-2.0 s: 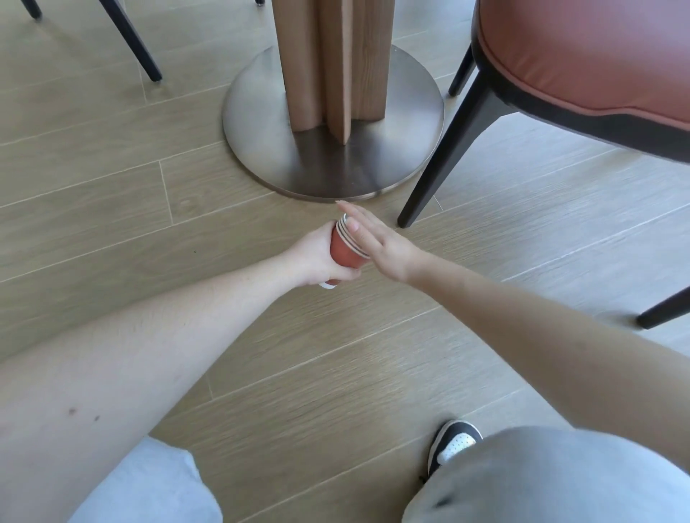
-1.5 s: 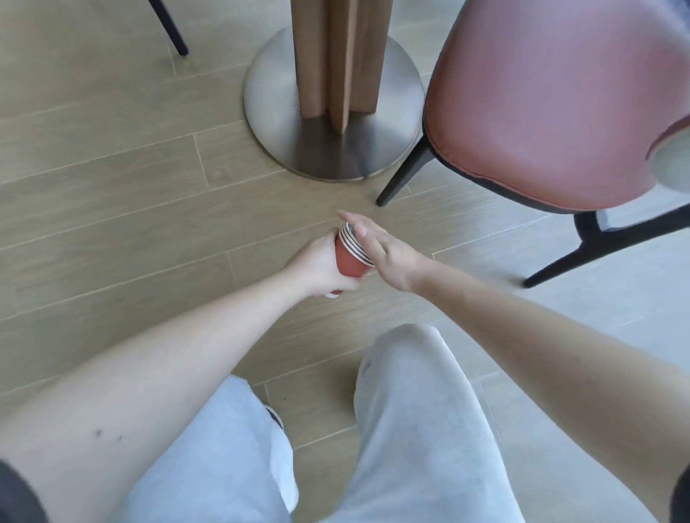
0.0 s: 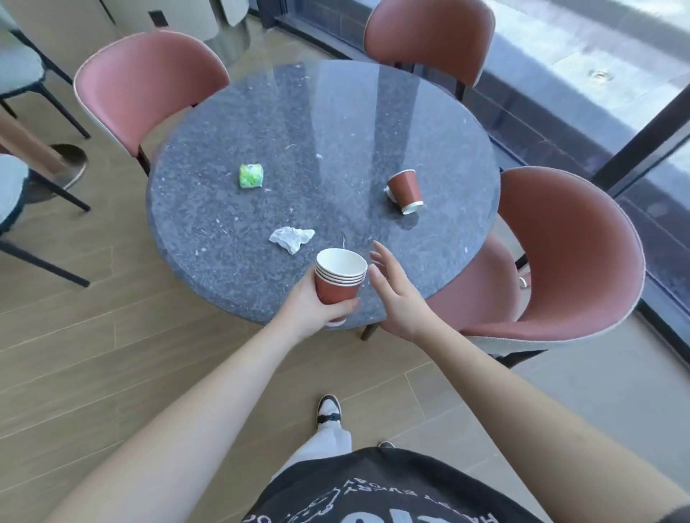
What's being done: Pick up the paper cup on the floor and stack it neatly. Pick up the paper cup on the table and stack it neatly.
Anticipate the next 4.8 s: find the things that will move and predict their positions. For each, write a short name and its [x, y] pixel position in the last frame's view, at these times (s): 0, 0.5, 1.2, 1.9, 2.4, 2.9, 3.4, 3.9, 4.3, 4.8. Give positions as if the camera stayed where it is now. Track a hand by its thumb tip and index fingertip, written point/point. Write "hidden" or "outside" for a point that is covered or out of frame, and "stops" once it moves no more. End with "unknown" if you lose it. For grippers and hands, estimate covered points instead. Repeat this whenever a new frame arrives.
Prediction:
stack of red paper cups: [339, 283] [353, 235] [368, 203] [372, 205] [364, 204] [348, 203] [365, 214] [431, 233] [549, 269] [683, 312]
red paper cup: [405, 191] [405, 191] [402, 184] [411, 150] [379, 153] hidden hidden hidden hidden hidden
left hand: [359, 303]/[337, 271] [368, 252]/[355, 228] [385, 215]/[368, 200] [388, 215]/[368, 200] [378, 217]/[363, 193] [358, 225]/[346, 197] [377, 238]/[369, 208] [433, 260]/[431, 229] [557, 302]/[549, 265] outside/[680, 307]
right hand: [370, 269]/[374, 245] [387, 224]/[400, 199] [396, 185]/[408, 168] [410, 149]/[425, 155] [384, 157]/[401, 166] [351, 162]/[354, 153] [364, 184]/[364, 172] [486, 211]/[487, 207] [626, 295]/[611, 281] outside

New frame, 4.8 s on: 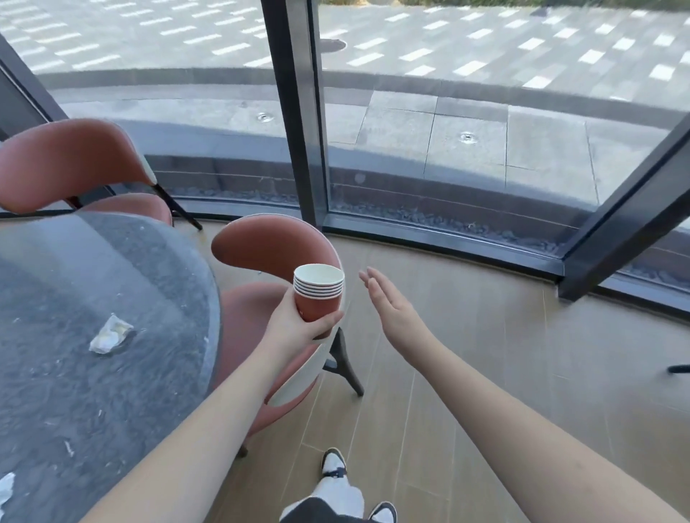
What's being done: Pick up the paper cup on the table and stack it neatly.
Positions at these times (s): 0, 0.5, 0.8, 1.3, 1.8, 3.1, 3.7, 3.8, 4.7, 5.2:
stack of red paper cups: [318, 295] [348, 233] [379, 206] [390, 189] [359, 172] [344, 178] [314, 191] [308, 197] [305, 261] [304, 271]
left hand: [340, 316]/[318, 291] [368, 246]/[347, 231] [398, 214]/[376, 207] [410, 192]/[387, 190] [375, 175]/[357, 174] [360, 174]/[337, 182] [328, 186]/[308, 196] [321, 191]/[301, 202] [317, 259]/[299, 262] [315, 272]/[297, 271]
right hand: [369, 280]/[366, 268] [405, 228]/[402, 222] [436, 211]/[428, 211] [439, 173]/[429, 177] [399, 137]/[391, 146] [359, 151]/[355, 163] [328, 172]/[322, 177] [320, 178]/[316, 183] [321, 257]/[311, 258] [334, 276]/[317, 278]

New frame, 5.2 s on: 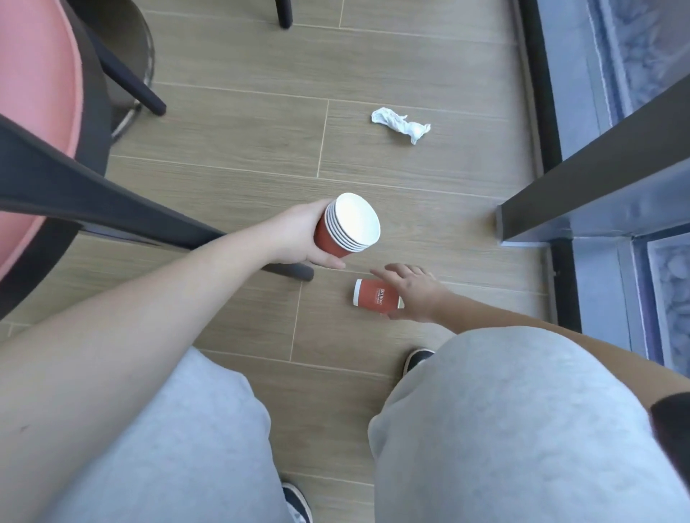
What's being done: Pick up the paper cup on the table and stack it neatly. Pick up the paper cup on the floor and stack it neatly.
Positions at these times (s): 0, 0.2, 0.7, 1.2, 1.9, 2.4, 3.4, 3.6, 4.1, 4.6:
stack of red paper cups: [344, 229] [341, 220] [337, 229] [355, 229] [395, 210] [372, 203] hidden hidden hidden hidden
red paper cup: [376, 295] [376, 296] [400, 226] [390, 233] hidden hidden hidden hidden hidden hidden
left hand: [343, 267]/[343, 205] [341, 260]/[336, 199] [332, 266]/[333, 209] [352, 266]/[360, 211] [405, 248]/[397, 206] [408, 248]/[358, 187] unknown
right hand: [384, 316]/[373, 268] [388, 319]/[377, 268] [394, 249]/[413, 214] [380, 248]/[391, 202] [412, 169]/[401, 145] [505, 67]/[426, 82] unknown

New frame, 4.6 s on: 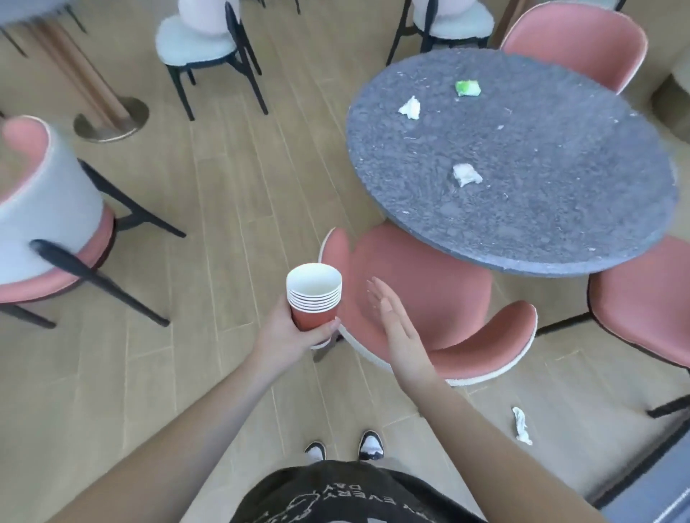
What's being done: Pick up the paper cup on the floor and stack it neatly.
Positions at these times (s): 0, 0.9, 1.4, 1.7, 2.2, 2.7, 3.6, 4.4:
stack of red paper cups: [314, 301] [88, 285] [66, 212] [54, 180] [52, 118] [60, 68] [33, 22] outside
left hand: [340, 326]/[317, 296] [111, 291]/[102, 278] [87, 212]/[76, 210] [73, 178]/[66, 181] [65, 119]/[60, 118] [78, 66]/[68, 72] [49, 22]/[40, 26] outside
right hand: [382, 302]/[372, 282] [165, 252]/[163, 247] [138, 176]/[138, 178] [112, 144]/[117, 151] [106, 105]/[106, 109] [107, 41]/[107, 52] [80, 5]/[72, 3] outside

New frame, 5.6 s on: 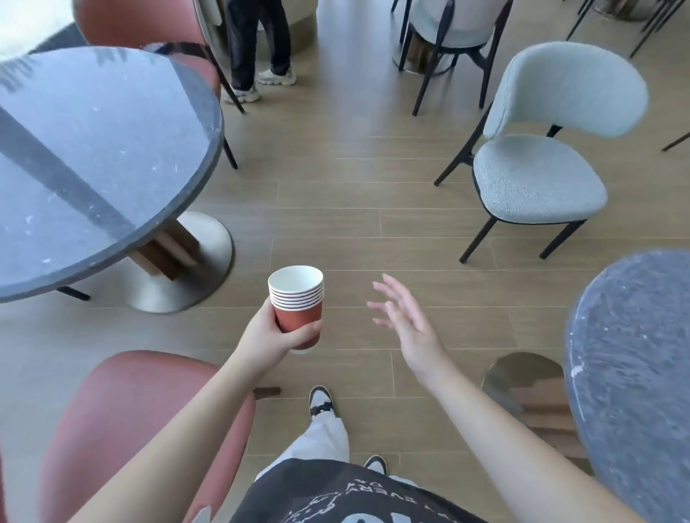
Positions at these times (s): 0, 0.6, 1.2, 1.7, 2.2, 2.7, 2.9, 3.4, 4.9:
stack of red paper cups: [296, 304] [250, 209] [251, 148] [226, 130] [194, 110] [204, 79] [217, 66] [221, 37] outside
left hand: [323, 325]/[303, 299] [271, 220]/[257, 210] [275, 152]/[255, 151] [248, 133]/[230, 133] [212, 109]/[200, 115] [221, 77]/[210, 87] [234, 65]/[222, 73] [238, 34]/[226, 45] outside
right hand: [389, 303]/[383, 279] [328, 200]/[321, 181] [319, 130]/[310, 115] [289, 109]/[279, 92] [265, 88]/[256, 73] [268, 69]/[258, 54] [274, 54]/[265, 40] [271, 30]/[262, 19] outside

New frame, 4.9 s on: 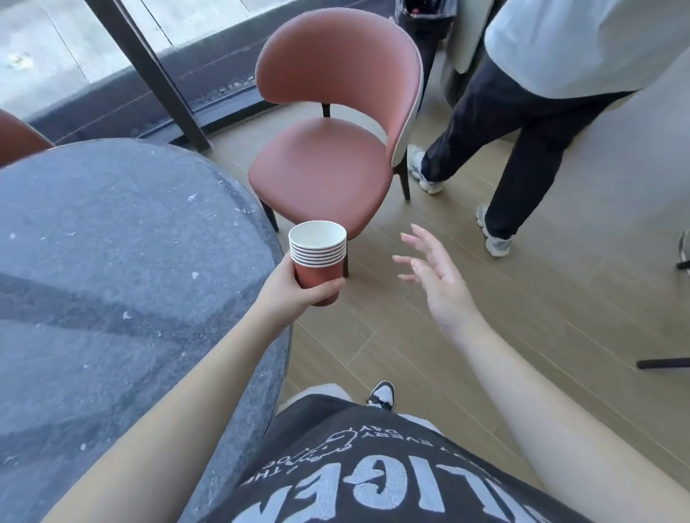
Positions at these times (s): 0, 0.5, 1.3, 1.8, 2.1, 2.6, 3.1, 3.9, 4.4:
stack of red paper cups: [318, 259] [292, 213] [351, 123] [396, 59] [414, 14] outside outside [434, 23] [440, 63]
left hand: [344, 284]/[325, 251] [316, 228]/[299, 209] [371, 136]/[354, 124] [416, 70]/[400, 65] [431, 22]/[418, 24] outside outside [441, 46]/[441, 23] [455, 77]/[447, 66]
right hand: [418, 262]/[413, 228] [401, 195]/[394, 163] [439, 122]/[435, 90] [478, 82]/[478, 57] [491, 48]/[493, 22] [503, 15]/outside [507, 2]/outside [513, 41]/[525, 14] [518, 107]/[530, 83]

